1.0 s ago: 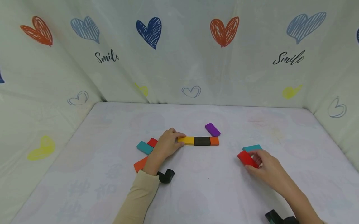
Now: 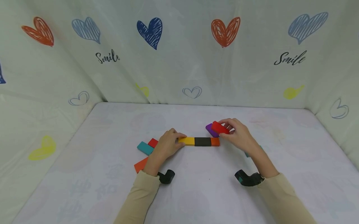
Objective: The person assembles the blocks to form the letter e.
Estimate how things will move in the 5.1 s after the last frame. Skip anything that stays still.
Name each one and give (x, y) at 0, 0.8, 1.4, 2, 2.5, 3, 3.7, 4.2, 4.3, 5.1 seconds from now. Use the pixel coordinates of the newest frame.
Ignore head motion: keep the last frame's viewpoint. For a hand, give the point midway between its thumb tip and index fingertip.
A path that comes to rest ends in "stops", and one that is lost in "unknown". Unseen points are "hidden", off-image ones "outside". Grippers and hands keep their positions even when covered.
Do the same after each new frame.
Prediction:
red rectangular block: (220, 128) (201, 120) (197, 120) (197, 122) stops
right hand: (219, 130) (199, 121) (194, 120) (195, 121) (196, 122) (196, 122) (196, 122) (200, 118) (203, 117) (230, 135)

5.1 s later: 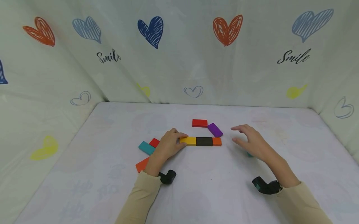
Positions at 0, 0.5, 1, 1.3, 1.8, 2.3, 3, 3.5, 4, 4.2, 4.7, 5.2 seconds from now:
teal rectangular block: (250, 154) (250, 154) (250, 154) (257, 152) (257, 151) (257, 151) (256, 151) (253, 148) (243, 138) (237, 134) (224, 128) (208, 124)
right hand: (232, 135) (249, 148) (258, 152) (257, 151) (255, 152) (257, 152) (257, 153) (255, 149) (243, 139) (238, 136) (225, 130) (209, 126)

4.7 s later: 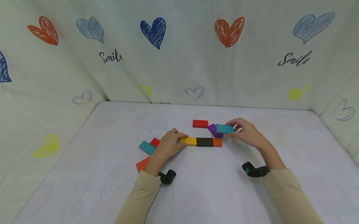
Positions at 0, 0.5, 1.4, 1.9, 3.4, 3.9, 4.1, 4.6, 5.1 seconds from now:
teal rectangular block: (224, 129) (209, 125) (185, 122) (181, 126) stops
right hand: (226, 130) (210, 126) (184, 123) (181, 126) (205, 123) (214, 136) (213, 140) (211, 143) (210, 143)

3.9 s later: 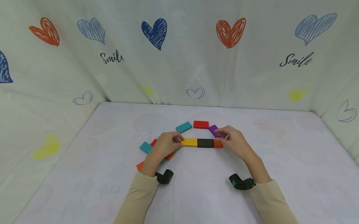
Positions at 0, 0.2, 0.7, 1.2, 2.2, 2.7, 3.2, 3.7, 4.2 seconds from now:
left hand: (180, 144) (181, 144) (181, 143) (181, 144) (173, 130) (174, 130) stops
right hand: (215, 137) (214, 141) (212, 144) stops

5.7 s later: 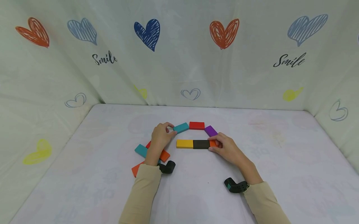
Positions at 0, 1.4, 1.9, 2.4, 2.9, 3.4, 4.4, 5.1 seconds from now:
long orange block: (136, 169) (136, 169) (136, 169) (136, 169) (145, 171) (145, 173) (168, 139) (168, 143)
left hand: (172, 130) (152, 138) (140, 149) (138, 159) (139, 166) (138, 171) (163, 137) (165, 141)

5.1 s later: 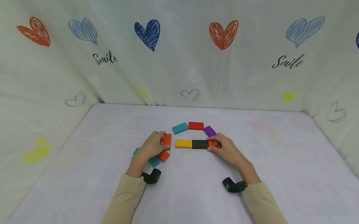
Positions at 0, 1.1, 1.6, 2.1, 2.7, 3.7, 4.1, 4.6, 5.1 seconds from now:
left hand: (164, 141) (167, 140) (167, 140) (168, 140) (168, 140) (167, 138) (169, 128) (185, 122) (191, 125)

